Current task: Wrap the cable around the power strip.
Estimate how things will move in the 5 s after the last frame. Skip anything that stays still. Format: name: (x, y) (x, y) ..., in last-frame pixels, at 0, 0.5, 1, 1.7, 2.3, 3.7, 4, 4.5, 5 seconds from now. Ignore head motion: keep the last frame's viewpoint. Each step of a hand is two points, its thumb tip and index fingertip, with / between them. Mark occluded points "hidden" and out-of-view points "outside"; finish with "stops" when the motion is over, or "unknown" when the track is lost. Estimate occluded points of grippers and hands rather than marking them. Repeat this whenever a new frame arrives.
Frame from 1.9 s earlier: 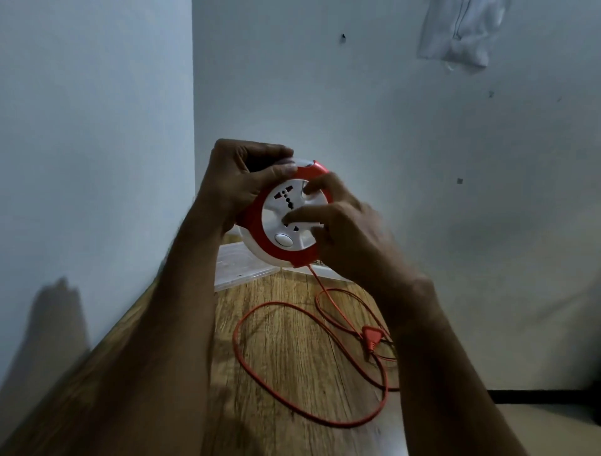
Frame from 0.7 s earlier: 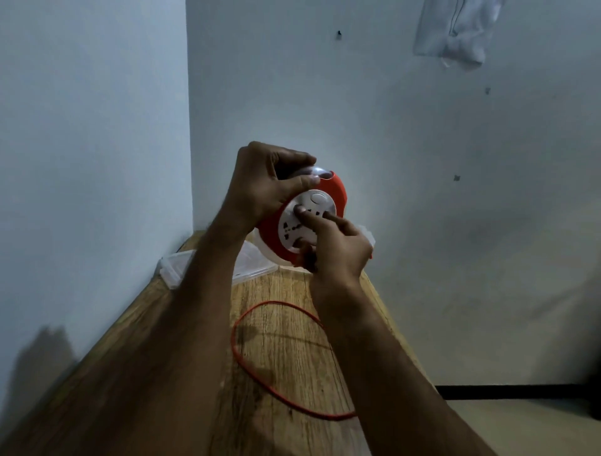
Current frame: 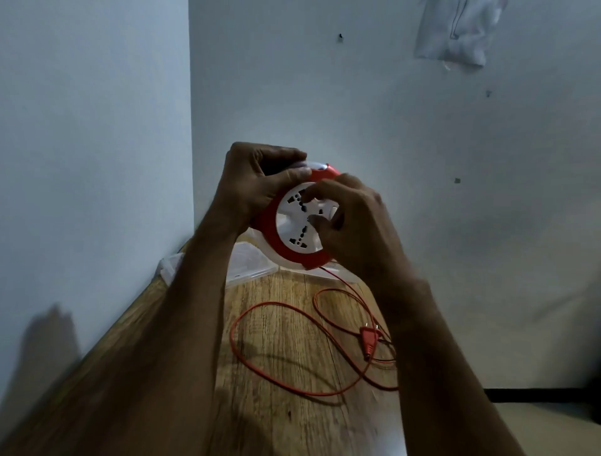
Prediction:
red and white round power strip reel: (301, 217) (291, 218) (301, 221) (307, 219) (292, 214) (309, 222) (317, 210) (291, 212) (291, 217)
left hand: (305, 167)/(300, 150) (294, 170)/(289, 153) (314, 178)/(307, 156) (323, 175)/(315, 152) (293, 163)/(287, 146) (325, 178)/(317, 155) (320, 162)/(312, 145) (288, 161)/(283, 146) (299, 166)/(293, 149)
right hand: (313, 217)/(307, 193) (289, 248)/(276, 213) (284, 229)/(306, 199) (323, 202)/(308, 218) (293, 247)/(278, 212) (319, 203)/(310, 227) (333, 197)/(324, 214) (303, 240)/(281, 211) (285, 247)/(283, 209)

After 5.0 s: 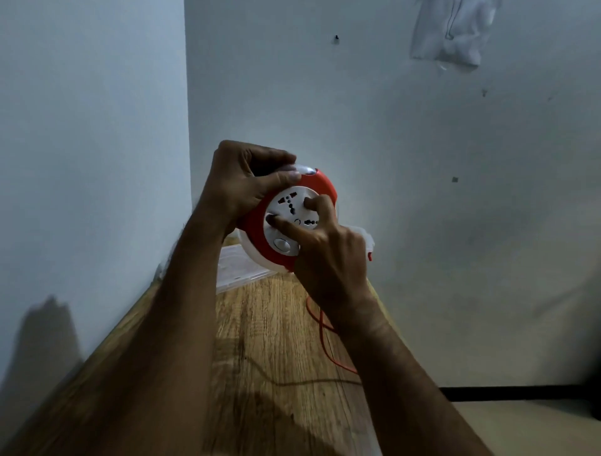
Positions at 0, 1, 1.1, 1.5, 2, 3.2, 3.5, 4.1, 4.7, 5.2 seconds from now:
red and white round power strip reel: (290, 219) (300, 208) (291, 208) (288, 214) (293, 216) (296, 204) (298, 208) (307, 213) (304, 215) (313, 214)
left hand: (297, 168)/(291, 151) (300, 159)/(292, 143) (285, 153)/(278, 140) (289, 161)/(283, 147) (300, 165)/(292, 148) (292, 153)/(281, 138) (293, 158)/(283, 141) (316, 167)/(304, 146) (315, 167)/(304, 148) (324, 168)/(313, 147)
right hand: (284, 249)/(282, 211) (306, 197)/(309, 212) (310, 201)/(324, 207) (297, 248)/(271, 222) (289, 237)/(291, 199) (315, 192)/(326, 193) (305, 242)/(282, 206) (304, 233)/(305, 196) (291, 233)/(302, 196) (311, 198)/(327, 209)

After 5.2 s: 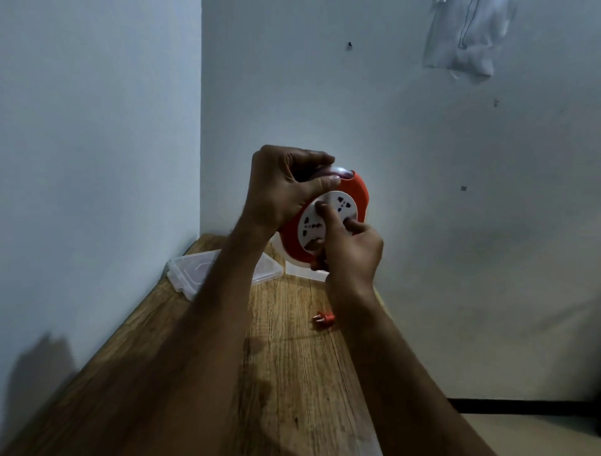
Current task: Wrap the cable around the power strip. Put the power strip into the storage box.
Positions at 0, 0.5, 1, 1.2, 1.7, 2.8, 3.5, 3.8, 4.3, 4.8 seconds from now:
red and white round power strip reel: (324, 219) (320, 217) (305, 215) (310, 219) (315, 222) (306, 218) (275, 283) (253, 313) (221, 363) (220, 366)
left hand: (338, 173)/(327, 152) (331, 170)/(321, 151) (306, 166)/(297, 151) (313, 171)/(306, 154) (324, 177)/(315, 158) (295, 168)/(287, 160) (256, 254)/(246, 248) (224, 277)/(215, 273) (182, 322)/(176, 320) (179, 324)/(180, 325)
right hand: (323, 203)/(338, 214) (342, 198)/(331, 214) (314, 248)/(293, 208) (307, 249)/(300, 209) (303, 237)/(321, 203) (356, 216)/(353, 207) (297, 281)/(304, 267) (278, 308)/(288, 294) (249, 347)/(264, 324) (245, 348)/(248, 343)

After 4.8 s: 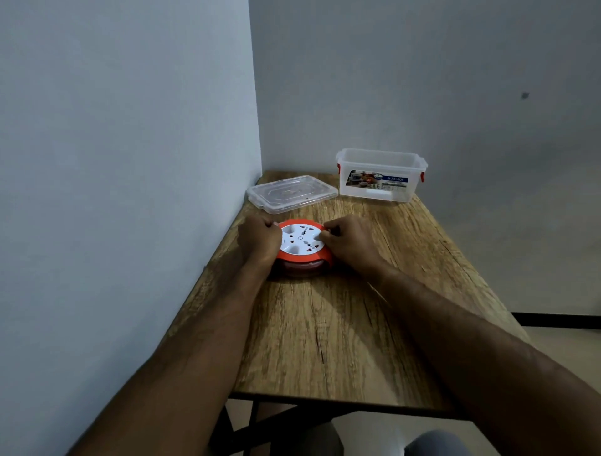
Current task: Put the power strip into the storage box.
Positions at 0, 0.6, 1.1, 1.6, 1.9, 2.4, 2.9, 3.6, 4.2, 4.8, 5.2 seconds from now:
clear plastic storage box: (379, 175) (379, 175) (379, 175) (379, 175) (380, 164) (381, 152) (390, 145) (403, 196) (410, 203) stops
left hand: (271, 219)/(271, 222) (289, 204)/(279, 206) (330, 185)/(327, 168) (350, 152)/(342, 142) (344, 152)/(343, 161) (345, 142)/(348, 146) (348, 139)/(351, 140) (355, 190)/(349, 189) (328, 164)/(323, 162) (240, 170)/(231, 170) (244, 222)/(235, 226)
right hand: (319, 232)/(320, 231) (326, 219)/(332, 212) (355, 204)/(373, 173) (398, 161)/(414, 145) (413, 156)/(412, 160) (424, 150)/(418, 155) (438, 141)/(433, 146) (459, 181)/(453, 186) (460, 177)/(466, 162) (316, 174)/(315, 156) (303, 221)/(309, 212)

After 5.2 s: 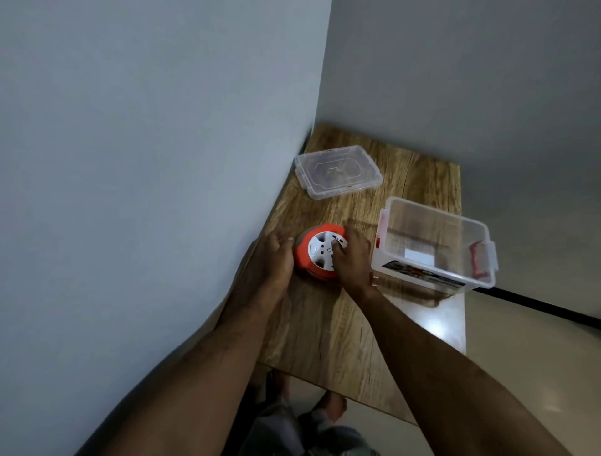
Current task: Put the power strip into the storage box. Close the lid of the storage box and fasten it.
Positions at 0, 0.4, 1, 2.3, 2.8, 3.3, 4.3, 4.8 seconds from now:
red and white round power strip reel: (325, 252) (327, 254) (324, 192) (430, 245) (426, 249) stops
left hand: (287, 237)/(279, 229) (304, 243)/(297, 234) (296, 178)/(291, 168) (418, 232)/(408, 211) (420, 235)/(407, 216) (422, 214)/(417, 191) (323, 162)/(308, 149) (310, 167)/(297, 157)
right hand: (336, 241)/(344, 227) (337, 254)/(349, 238) (340, 194)/(348, 178) (454, 252)/(460, 238) (449, 253)/(447, 244) (447, 229)/(463, 217) (374, 158)/(383, 146) (368, 159)/(370, 148)

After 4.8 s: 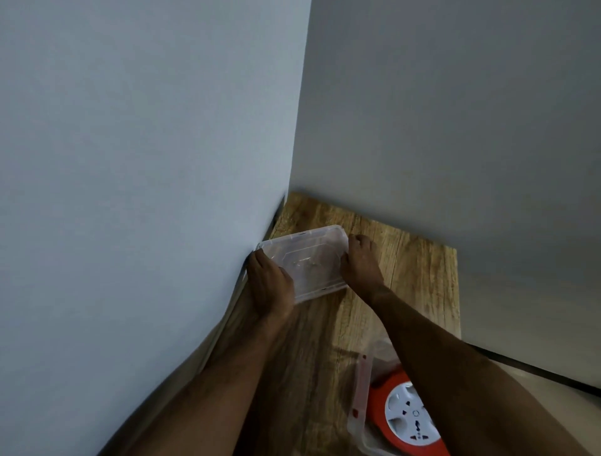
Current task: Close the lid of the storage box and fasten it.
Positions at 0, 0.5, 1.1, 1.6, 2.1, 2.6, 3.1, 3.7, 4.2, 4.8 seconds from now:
red and white round power strip reel: (411, 414) (411, 414) (411, 414) (411, 414) (411, 414) (411, 414) (411, 414) (416, 413) (367, 384) (349, 382)
clear plastic storage box: (408, 404) (408, 404) (408, 404) (408, 404) (408, 404) (408, 404) (408, 404) (411, 409) (367, 385) (351, 384)
clear plastic lid: (305, 263) (305, 263) (328, 257) (412, 297) (440, 384) (437, 419) (430, 417) (423, 411) (374, 381) (356, 378)
left hand: (274, 266)/(259, 250) (277, 272)/(261, 251) (294, 256)/(282, 235) (376, 285)/(364, 254) (392, 365)/(387, 323) (390, 397)/(386, 356) (378, 393)/(377, 353) (370, 384)/(369, 351) (325, 350)/(319, 328) (309, 349)/(296, 323)
right hand: (347, 256)/(350, 239) (343, 258)/(349, 239) (374, 257)/(375, 234) (473, 315)/(481, 284) (509, 409)/(521, 379) (503, 444)/(517, 418) (500, 443)/(514, 412) (507, 443)/(505, 412) (454, 405)/(444, 378) (424, 400)/(420, 376)

